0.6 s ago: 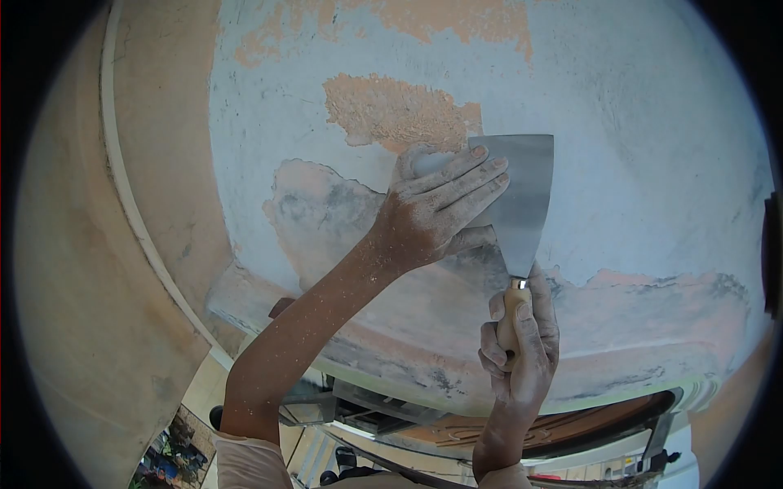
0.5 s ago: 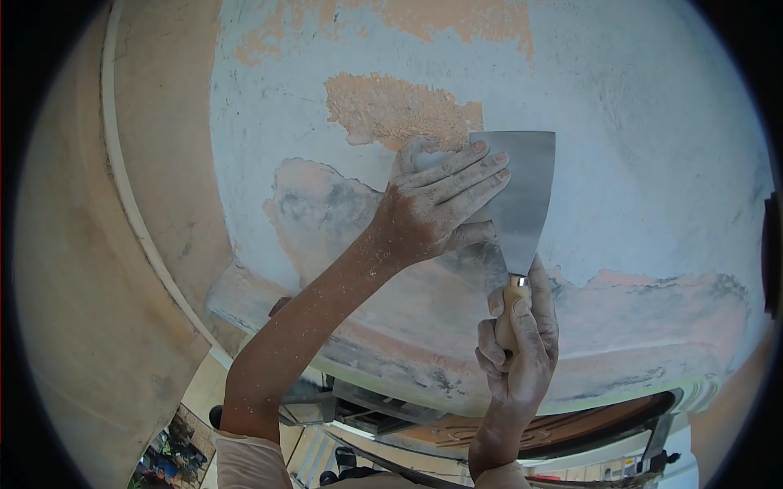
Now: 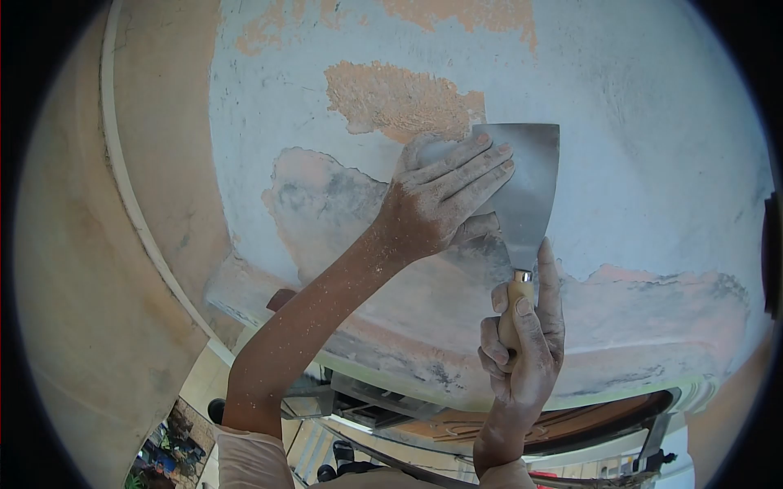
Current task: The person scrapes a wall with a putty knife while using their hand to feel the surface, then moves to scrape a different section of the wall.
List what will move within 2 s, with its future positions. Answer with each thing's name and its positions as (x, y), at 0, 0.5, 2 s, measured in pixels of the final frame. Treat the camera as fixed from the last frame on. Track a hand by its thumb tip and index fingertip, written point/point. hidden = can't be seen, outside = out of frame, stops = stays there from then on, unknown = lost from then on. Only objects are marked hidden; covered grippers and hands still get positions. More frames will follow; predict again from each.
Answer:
wide putty knife with wooden handle: (524, 230) (524, 233) (539, 240)
left hand: (504, 224)/(507, 168) (501, 226)/(506, 171) (516, 235)/(519, 181)

